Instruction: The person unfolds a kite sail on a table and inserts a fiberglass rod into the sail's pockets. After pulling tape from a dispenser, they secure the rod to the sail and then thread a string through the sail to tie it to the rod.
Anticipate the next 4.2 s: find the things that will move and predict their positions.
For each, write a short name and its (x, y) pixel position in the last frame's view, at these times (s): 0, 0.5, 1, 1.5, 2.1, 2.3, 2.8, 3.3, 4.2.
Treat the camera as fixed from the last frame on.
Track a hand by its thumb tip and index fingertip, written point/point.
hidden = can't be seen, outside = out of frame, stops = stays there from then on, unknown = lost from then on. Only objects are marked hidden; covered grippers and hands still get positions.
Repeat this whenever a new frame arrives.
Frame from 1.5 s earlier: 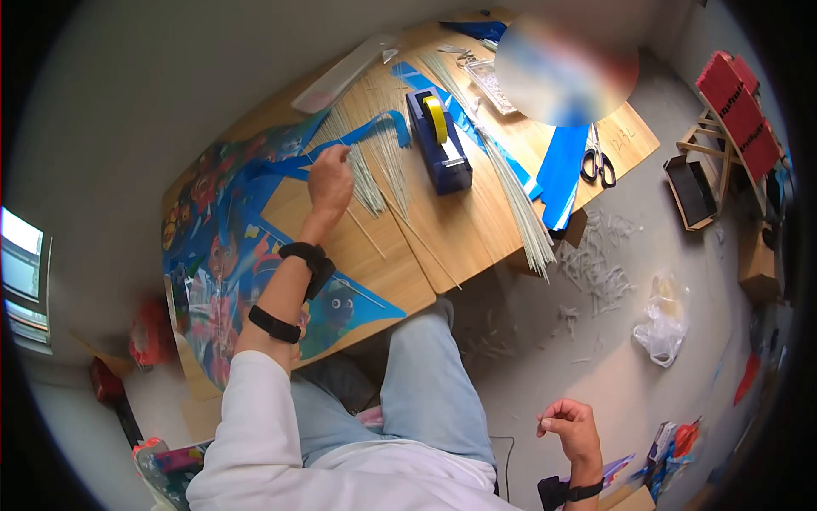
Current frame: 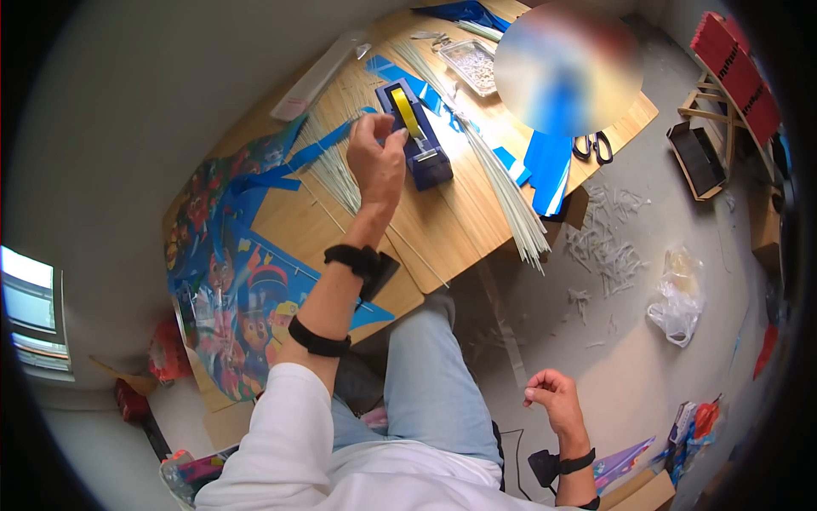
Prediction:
strip of clear tape: (486, 277) (487, 282) (486, 280) (487, 283) (480, 287) (437, 312) (244, 408) (224, 433) (238, 292)
left hand: (407, 134)/(393, 122) (427, 159)/(430, 166) (431, 158)/(433, 164) (434, 160)/(435, 164) (417, 170)/(415, 158) (306, 228)/(317, 198) (139, 416)/(136, 409) (159, 436)/(153, 431) (158, 262)/(153, 257)
right hand: (528, 392)/(530, 388) (524, 391)/(526, 387) (524, 390)/(525, 386) (522, 385)/(522, 383) (522, 390)/(524, 386) (510, 390)/(512, 387) (436, 407)/(437, 404) (341, 407)/(337, 401) (370, 333)/(375, 335)

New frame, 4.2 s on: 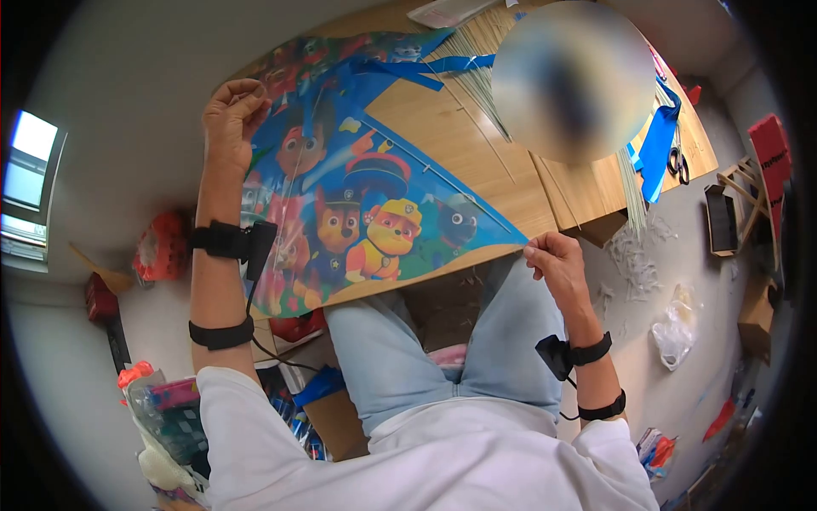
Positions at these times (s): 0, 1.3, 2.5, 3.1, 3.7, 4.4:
strip of clear tape: (398, 158) (426, 160) stops
left hand: (262, 94)/(256, 85) (316, 88)/(314, 81) (323, 82)/(321, 75) (324, 87)/(322, 82) (324, 89)/(321, 84) (306, 83)/(305, 76)
right hand: (528, 250)/(529, 254) (519, 225)/(522, 227) (518, 230)/(519, 228) (514, 229)/(516, 228) (513, 229)/(516, 228) (525, 220)/(525, 218)

